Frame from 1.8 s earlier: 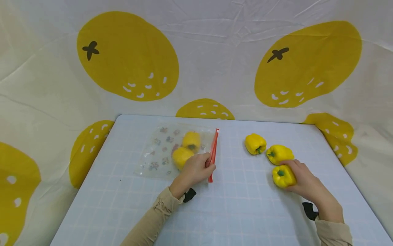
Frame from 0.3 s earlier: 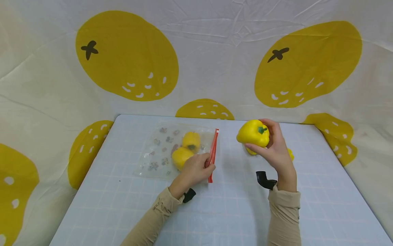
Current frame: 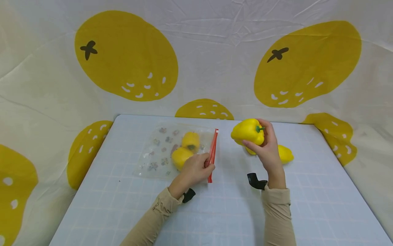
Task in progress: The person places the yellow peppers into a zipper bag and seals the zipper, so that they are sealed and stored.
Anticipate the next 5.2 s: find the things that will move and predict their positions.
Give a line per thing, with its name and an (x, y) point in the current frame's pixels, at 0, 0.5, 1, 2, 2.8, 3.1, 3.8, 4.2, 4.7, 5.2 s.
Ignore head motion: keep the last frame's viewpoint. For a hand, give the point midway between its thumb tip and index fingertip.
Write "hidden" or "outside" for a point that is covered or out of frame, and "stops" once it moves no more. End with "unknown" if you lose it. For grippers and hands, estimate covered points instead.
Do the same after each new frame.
yellow bell pepper: (247, 133) (236, 139) (234, 146) (230, 149) (222, 153) (219, 152) (214, 152) (211, 151) stops
right hand: (250, 130) (240, 136) (238, 142) (236, 145) (227, 150) (224, 150) (218, 149) stops

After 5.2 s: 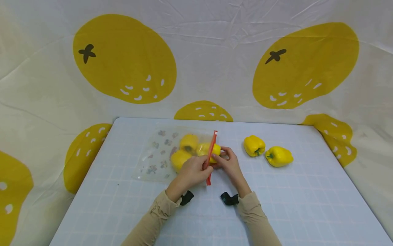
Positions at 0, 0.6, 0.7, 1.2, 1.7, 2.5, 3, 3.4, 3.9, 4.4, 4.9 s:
yellow bell pepper: (209, 152) (206, 150) (204, 150) (206, 152) (208, 152) (205, 148) (205, 148) (200, 147) (194, 146) (190, 144) (188, 143)
yellow bell pepper: (189, 143) (186, 142) (185, 142) (186, 142) (186, 142) (186, 142) (186, 142) (181, 141) (175, 140) (172, 140) (170, 139)
right hand: (215, 152) (214, 155) (215, 154) (218, 154) (220, 153) (216, 154) (217, 153) (212, 153) (208, 152) (205, 150) (203, 148)

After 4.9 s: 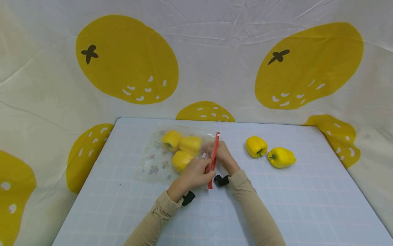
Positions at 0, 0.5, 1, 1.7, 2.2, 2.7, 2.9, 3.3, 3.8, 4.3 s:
yellow bell pepper: (282, 157) (282, 157) (282, 157) (282, 157) (282, 157) (282, 157) (282, 157) (282, 157) (282, 157) (291, 160)
right hand: (205, 149) (203, 147) (201, 148) (207, 151) (217, 150) (243, 141) (253, 139) (266, 143) (271, 155) (274, 155)

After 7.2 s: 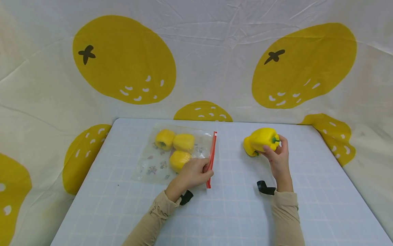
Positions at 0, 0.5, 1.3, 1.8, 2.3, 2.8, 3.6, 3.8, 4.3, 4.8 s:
yellow bell pepper: (264, 139) (250, 141) (233, 147) (226, 153) (221, 156) (215, 157) (208, 160) (206, 160) (201, 158) (201, 157)
right hand: (270, 139) (256, 140) (237, 149) (232, 154) (226, 158) (221, 159) (214, 163) stops

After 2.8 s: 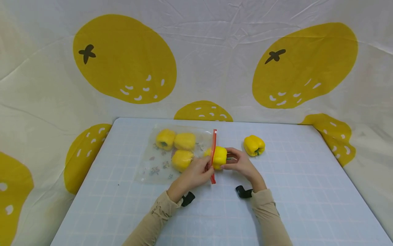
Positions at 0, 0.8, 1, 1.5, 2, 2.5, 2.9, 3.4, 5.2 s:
yellow bell pepper: (216, 157) (208, 159) (207, 159) (202, 157) (202, 157) (202, 157) (201, 157) (198, 157) hidden
right hand: (221, 159) (215, 163) (215, 161) (214, 159) (215, 161) (215, 161) (215, 162) (211, 160) unknown

